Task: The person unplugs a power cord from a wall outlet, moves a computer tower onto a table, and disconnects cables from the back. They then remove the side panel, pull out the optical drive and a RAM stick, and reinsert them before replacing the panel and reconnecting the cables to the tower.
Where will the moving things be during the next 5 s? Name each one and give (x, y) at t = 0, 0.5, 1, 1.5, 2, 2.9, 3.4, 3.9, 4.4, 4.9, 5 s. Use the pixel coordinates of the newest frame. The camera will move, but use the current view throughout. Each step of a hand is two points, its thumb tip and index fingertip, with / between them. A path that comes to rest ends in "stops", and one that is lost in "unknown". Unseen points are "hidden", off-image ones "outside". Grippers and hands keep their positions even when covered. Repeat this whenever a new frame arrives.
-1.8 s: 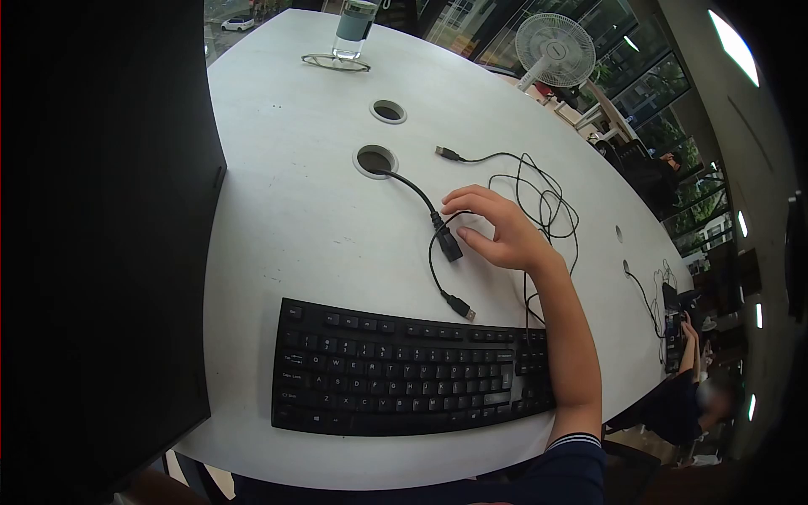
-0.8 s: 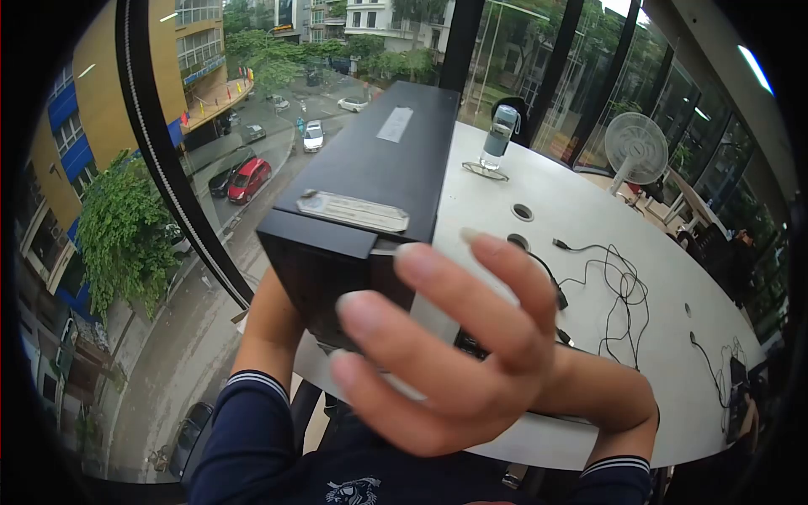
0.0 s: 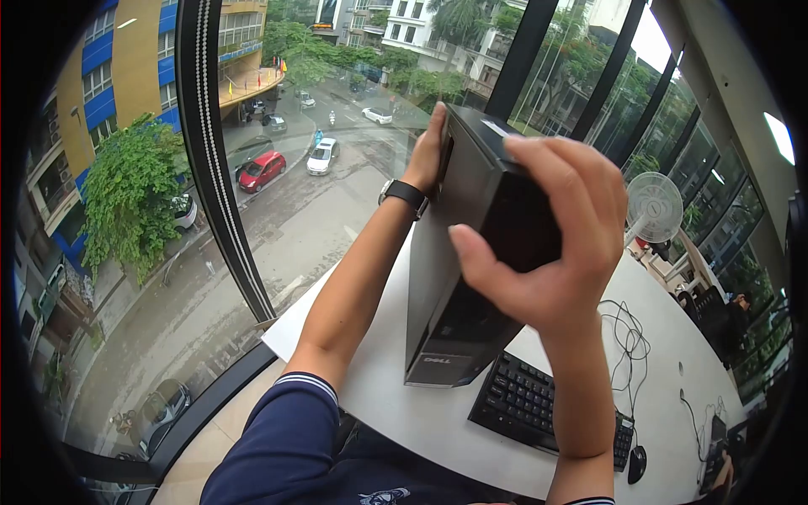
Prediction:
black computer tower: (473, 240) (503, 220) (523, 213) (509, 212) (507, 212) (517, 221) (503, 207) (501, 214) (492, 207) stops
computer side panel: (442, 240) (494, 225) (516, 220) (502, 219) (498, 218) (507, 228) (506, 264) (463, 299) (438, 322) (441, 314) (437, 315)
left hand: (416, 108)/(445, 133) (405, 107)/(425, 108) (436, 124)/(436, 128) (425, 129)/(429, 132) (435, 130)/(435, 133) (502, 179)/(460, 102) (453, 232)/(459, 148) (389, 241)/(412, 227) (372, 280)/(378, 267) (371, 276)/(383, 267) (366, 277)/(378, 272)
right hand: (484, 225)/(524, 149) (585, 225)/(599, 160) (606, 218)/(614, 169) (551, 259)/(595, 211) (545, 266)/(564, 228) (547, 276)/(564, 233) (553, 279)/(562, 239) (544, 287)/(560, 240) (518, 304)/(545, 255) (514, 294)/(540, 250) (514, 294)/(543, 250)

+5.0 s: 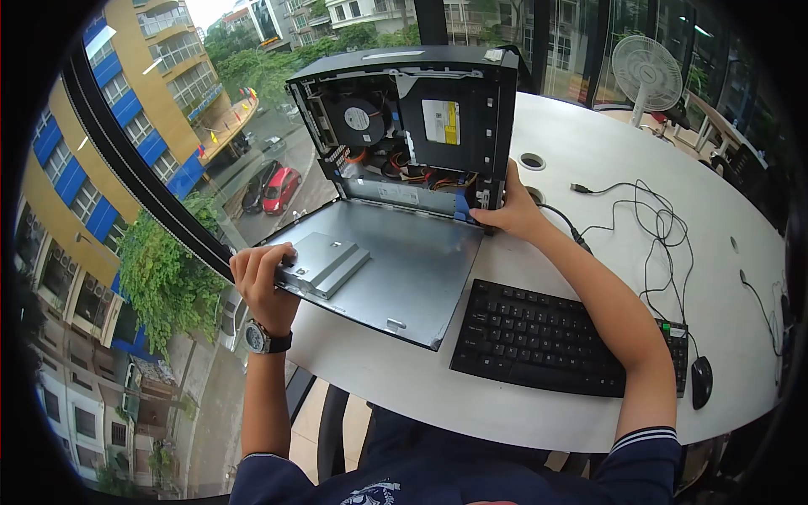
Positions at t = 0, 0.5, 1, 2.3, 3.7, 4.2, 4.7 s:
black computer tower: (407, 136) (408, 135) (406, 134) (404, 134) (412, 127) (409, 126) (411, 120)
computer side panel: (374, 268) (360, 260) (377, 268) (400, 289) (437, 309) stops
black optical drive with yellow label: (447, 122) (447, 122) (447, 122) (447, 122) (447, 122) (449, 125) (438, 148)
left hand: (285, 259)/(287, 251) (288, 268)/(288, 262) (289, 276)/(292, 265) (314, 327)/(316, 301) (366, 194)/(352, 193) (435, 124)/(389, 115) (404, 161)/(399, 150)
right hand: (473, 214)/(493, 154) (470, 209)/(495, 157) (466, 210)/(492, 153) (482, 184)/(494, 153) (483, 188)/(494, 157) stops

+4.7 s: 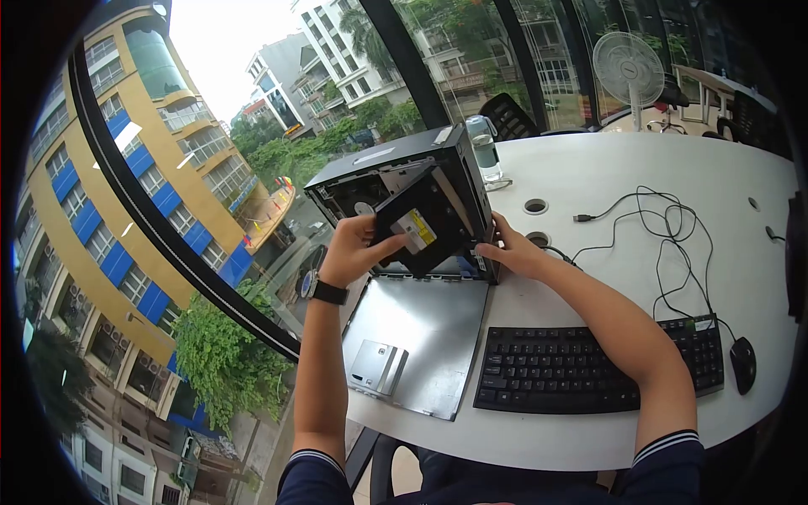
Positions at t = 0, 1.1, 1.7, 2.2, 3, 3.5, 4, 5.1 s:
black computer tower: (407, 202) (410, 208) (407, 210) hidden hidden (406, 213) (412, 207) (426, 212)
black optical drive with yellow label: (423, 225) (441, 320) stops
metal drive cage with blue handle: hidden (426, 197) (426, 197) (426, 197) (426, 197) (426, 194) (418, 210) (436, 316)
left hand: (399, 241)/(396, 232) (429, 313)/(410, 310) (436, 319)/(433, 263) (435, 369)/(458, 287) (437, 368)/(458, 287) (459, 260)/(457, 230) (441, 257)/(436, 255) (446, 339)/(437, 316)

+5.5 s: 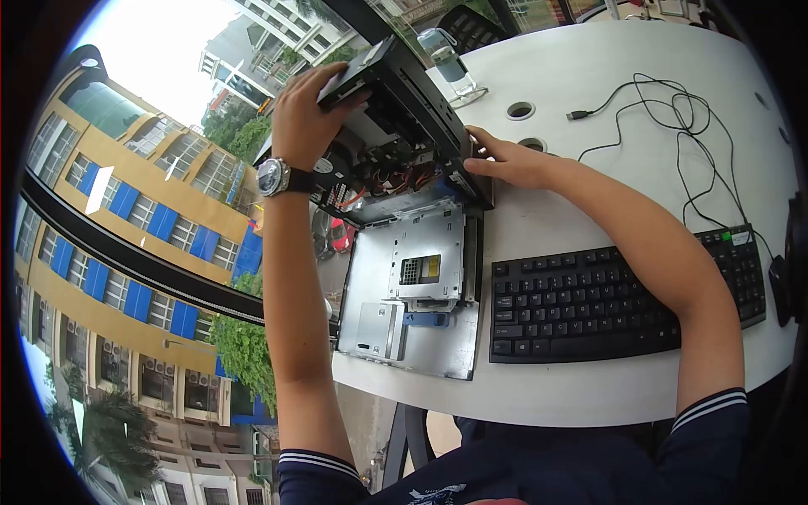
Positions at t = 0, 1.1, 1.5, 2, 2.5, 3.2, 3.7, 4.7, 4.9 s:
black computer tower: (379, 139) (389, 144) (388, 144) (381, 138) (382, 135) (377, 131) (382, 132) (363, 148) (363, 148)
left hand: (365, 95)/(346, 59) (337, 96)/(341, 65) (332, 97)/(339, 66) (400, 149)/(389, 135) (414, 152)/(410, 160) (417, 156)/(413, 160) (384, 107)/(375, 129) (351, 210)/(368, 221) (356, 220)/(377, 233)
right hand: (464, 165)/(467, 130) (464, 165)/(469, 132) (465, 165)/(468, 132) (464, 167)/(470, 134) (462, 167)/(468, 132) (462, 166)/(470, 132) (463, 167)/(473, 133) (391, 238)/(376, 202) (410, 228)/(395, 197)

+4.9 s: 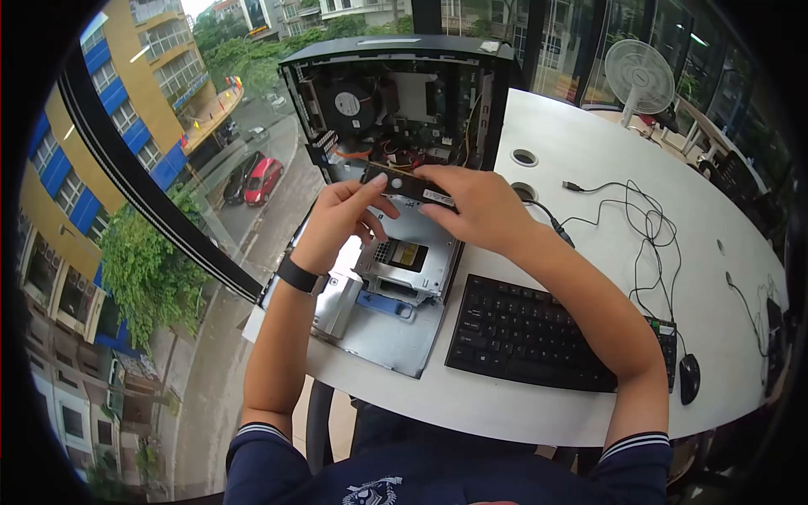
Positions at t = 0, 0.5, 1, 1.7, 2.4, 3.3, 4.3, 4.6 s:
black computer tower: (398, 111) (398, 111) (398, 111) (398, 111) (398, 111) (403, 117) (430, 120) (428, 118)
RAM stick: (409, 188) (416, 220) (416, 224) (416, 224) (416, 224) (407, 217) (455, 124) (450, 120)
left hand: (381, 177)/(387, 200) (345, 178)/(348, 183) (237, 333)/(233, 317) (336, 435)/(329, 404) (281, 400)/(278, 371) (287, 58)/(306, 37) (422, 53)/(415, 40) (410, 34)/(411, 44)
right hand: (427, 211)/(424, 176) (427, 239)/(424, 204) (523, 410)/(521, 376) (490, 427)/(451, 407) (483, 433)/(486, 399) (389, 249)/(393, 207) (437, 114)/(452, 111) (437, 98)/(447, 103)

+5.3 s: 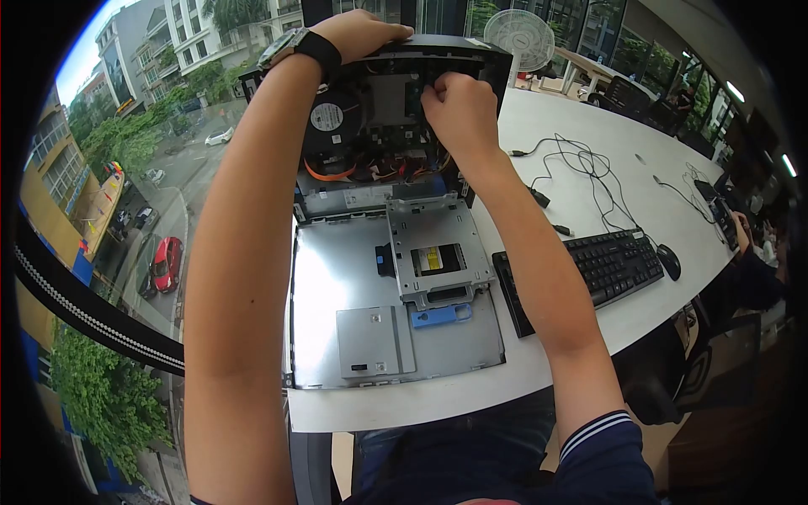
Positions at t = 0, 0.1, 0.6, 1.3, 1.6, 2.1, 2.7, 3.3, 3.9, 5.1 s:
metal drive cage with blue handle: (437, 252) (437, 252) (437, 252) (437, 252) (437, 252) (437, 252) (437, 252) (437, 252) (439, 252) (442, 133)
left hand: (398, 37)/(402, 40) (404, 41)/(396, 42) (385, 46)/(399, 39) (383, 45)/(400, 38) (398, 40)/(389, 39) (420, 37)/(427, 36) (435, 38)/(428, 45) (434, 37)/(421, 51) (409, 235)/(373, 250) (415, 116)/(385, 133)

